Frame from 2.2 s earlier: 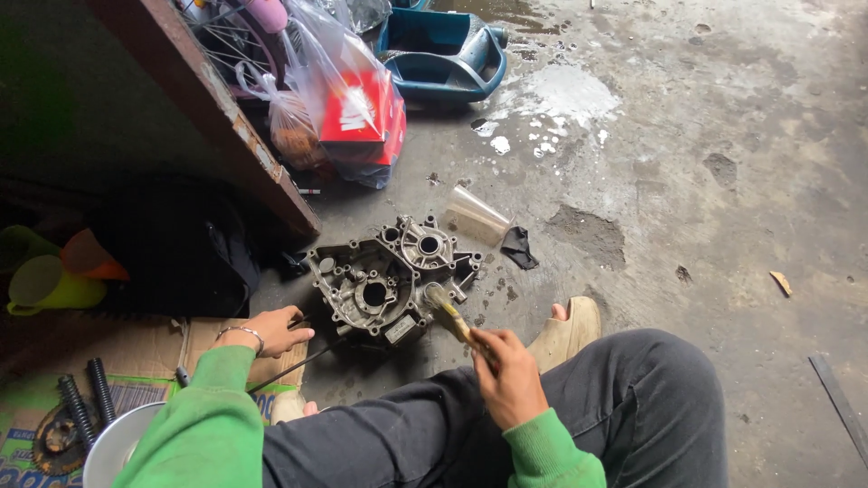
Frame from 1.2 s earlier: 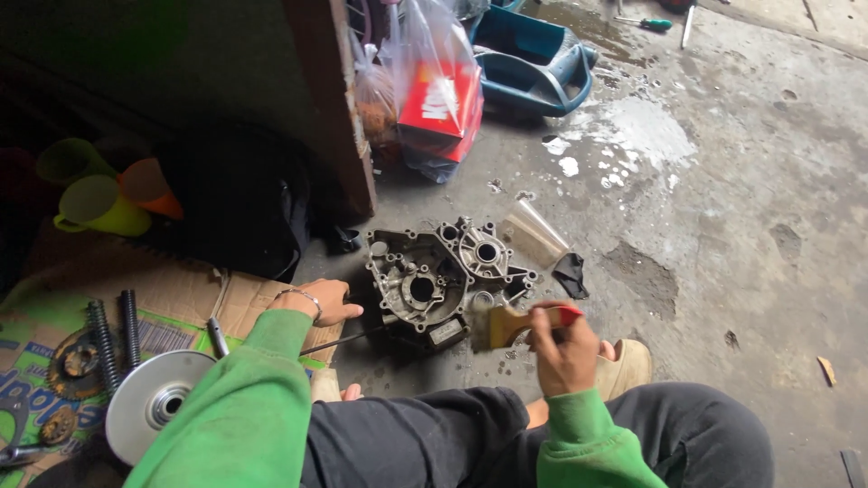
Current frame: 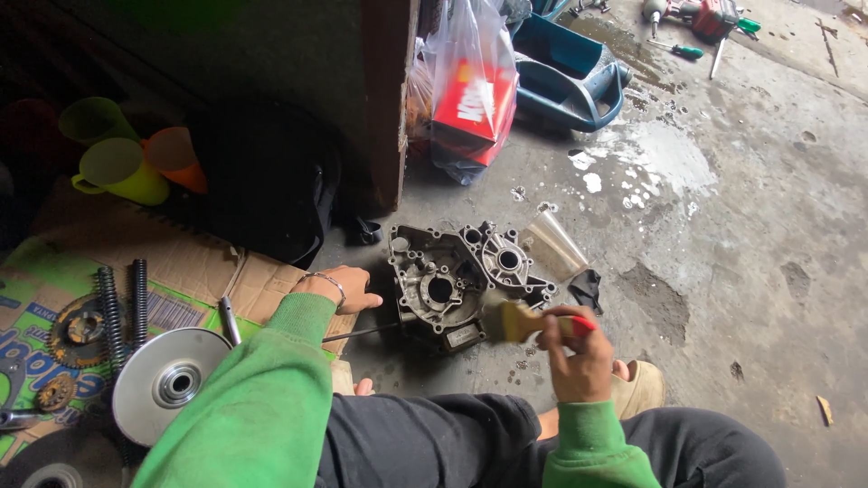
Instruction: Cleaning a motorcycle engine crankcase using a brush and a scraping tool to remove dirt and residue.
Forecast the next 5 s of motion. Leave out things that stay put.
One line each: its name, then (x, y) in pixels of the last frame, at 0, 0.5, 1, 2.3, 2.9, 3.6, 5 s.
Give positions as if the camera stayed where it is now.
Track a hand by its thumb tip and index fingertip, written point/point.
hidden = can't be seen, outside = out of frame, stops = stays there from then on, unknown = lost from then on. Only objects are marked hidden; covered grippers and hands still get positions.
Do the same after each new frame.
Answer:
paintbrush with red-tipped wooden handle: (532, 323) (472, 259) (486, 267) (459, 291) (456, 294) (458, 282) (431, 285)
left hand: (379, 298)/(360, 297) (384, 304)/(365, 297) (384, 302)/(367, 292) (453, 316)/(451, 304) (452, 308)/(447, 297) (453, 295)/(444, 295) (421, 290)/(413, 286)
right hand: (546, 322)/(548, 315) (481, 250)/(483, 245) (496, 255)/(497, 253) (528, 235)/(527, 222) (526, 237)/(525, 225) (532, 236)/(530, 227) (543, 235)/(545, 225)

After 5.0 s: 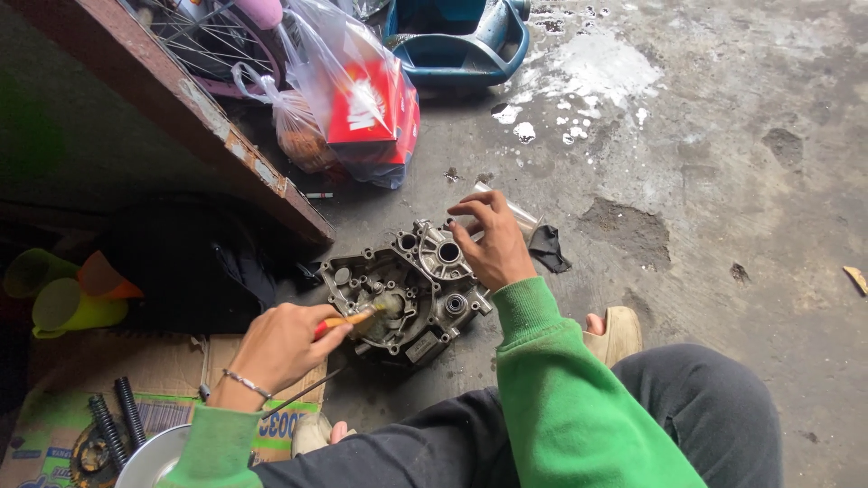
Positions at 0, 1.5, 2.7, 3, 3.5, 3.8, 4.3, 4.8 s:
paintbrush with red-tipped wooden handle: (357, 319) (490, 226) (463, 210) (465, 233) (451, 238) (457, 225) (457, 231) (445, 228)
left hand: (344, 330)/(341, 326) (369, 330)/(354, 326) (379, 338)/(368, 317) (381, 339)/(368, 319) (384, 340)/(371, 319) (388, 338)/(372, 329) stops
right hand: (452, 226)/(450, 214) (502, 194)/(500, 210) (474, 192)/(472, 200) (471, 208)/(473, 219) (466, 236)/(463, 238) (479, 219)/(472, 225) (476, 222)/(470, 230) (446, 237)/(453, 227)

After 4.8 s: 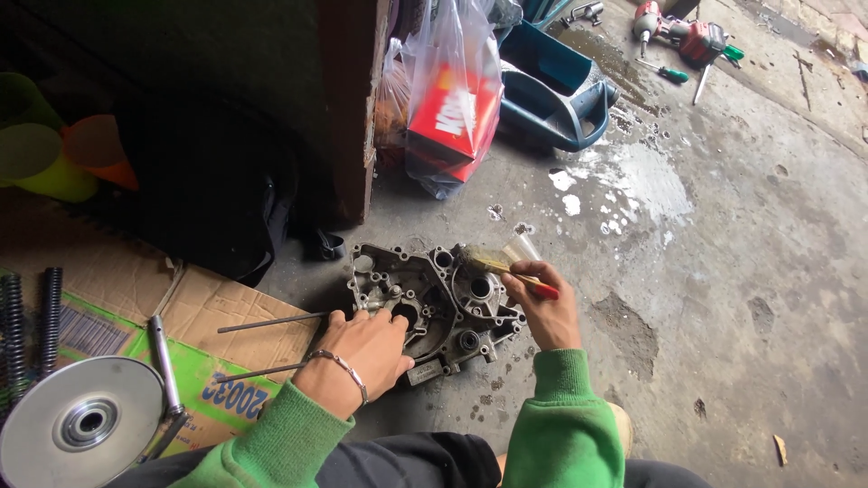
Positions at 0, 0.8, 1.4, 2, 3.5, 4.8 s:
paintbrush with red-tipped wooden handle: (507, 272) (516, 272) (536, 277) (491, 285) (437, 312) (433, 257)
left hand: (412, 358)/(395, 338) (408, 363)/(392, 345) (410, 366)/(395, 348) (411, 366)/(396, 346) (438, 356)/(438, 321) (433, 271)/(422, 252)
right hand: (506, 282)/(513, 274) (520, 275)/(513, 264) (543, 269)/(535, 273) (500, 280)/(494, 283) (448, 366)/(450, 303) (549, 261)/(551, 244)

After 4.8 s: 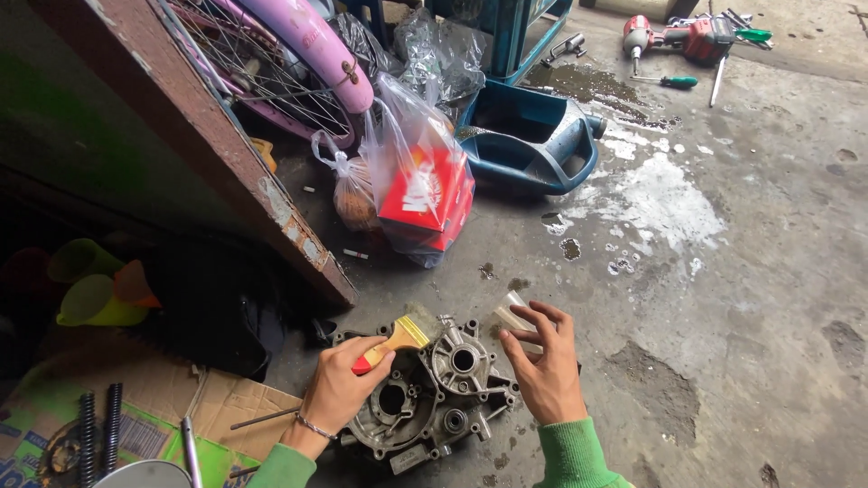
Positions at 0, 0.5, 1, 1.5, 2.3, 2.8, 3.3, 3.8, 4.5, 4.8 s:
paintbrush with red-tipped wooden handle: (395, 340) (399, 344) (393, 353) (394, 362) (454, 437) (469, 454) (466, 440) (496, 426) (510, 422) (506, 437)
left hand: (393, 356)/(386, 336) (395, 361)/(386, 342) (389, 368)/(385, 352) (389, 372)/(385, 372) (452, 459)/(442, 438) (466, 477)/(453, 468) (460, 461)/(450, 443) (496, 452)/(487, 426) (518, 439)/(494, 431) (498, 454)/(488, 439)
right hand: (502, 332)/(511, 310) (501, 335)/(511, 311) (502, 335)/(509, 312) (506, 334)/(514, 311) (513, 330)/(521, 308) (514, 329)/(523, 306) (512, 330)/(521, 307) (532, 324)/(542, 300) (568, 321)/(576, 299) (574, 322)/(581, 298)

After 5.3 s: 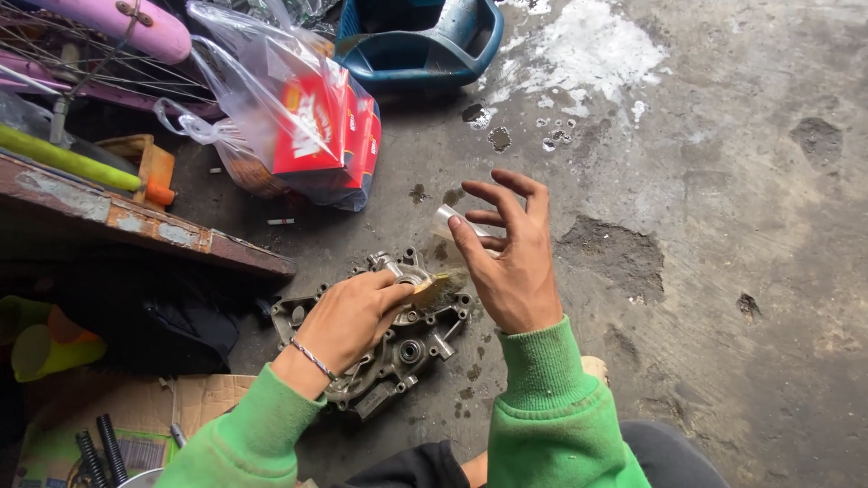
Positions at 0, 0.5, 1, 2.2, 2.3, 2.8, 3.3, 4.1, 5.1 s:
paintbrush with red-tipped wooden handle: (423, 291) (426, 300) (439, 308) (335, 348) (334, 362) (321, 348) (335, 340) (342, 378) (319, 363)
left hand: (401, 307)/(410, 297) (396, 316)/(414, 310) (427, 336)/(432, 332) (312, 390)/(333, 374) (303, 407)/(329, 390) (305, 394)/(322, 376) (320, 386)/(338, 368) (288, 430)/(338, 412) (320, 397)/(316, 373)
right hand: (451, 218)/(466, 183) (451, 221)/(466, 186) (452, 220)/(467, 185) (442, 229)/(452, 200) (440, 229)/(451, 201) (435, 232)/(443, 204) (434, 234)/(441, 204) (427, 239)/(435, 209) (403, 259)/(411, 232)

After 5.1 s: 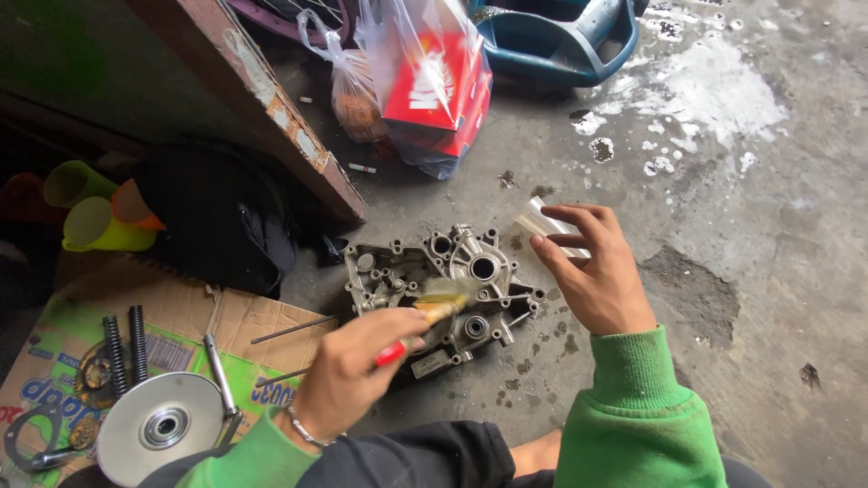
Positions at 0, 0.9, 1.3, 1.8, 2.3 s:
paintbrush with red-tipped wooden handle: (429, 314) (512, 354) (509, 345) (493, 338) (497, 350)
left hand: (419, 348)/(428, 323) (494, 388)/(518, 373) (504, 386)/(519, 372) (472, 365)/(500, 355) (488, 372)/(505, 366)
right hand: (534, 237)/(540, 214) (529, 241)/(533, 216) (531, 241)/(536, 218) (536, 243)/(542, 219) (519, 255)/(529, 234)

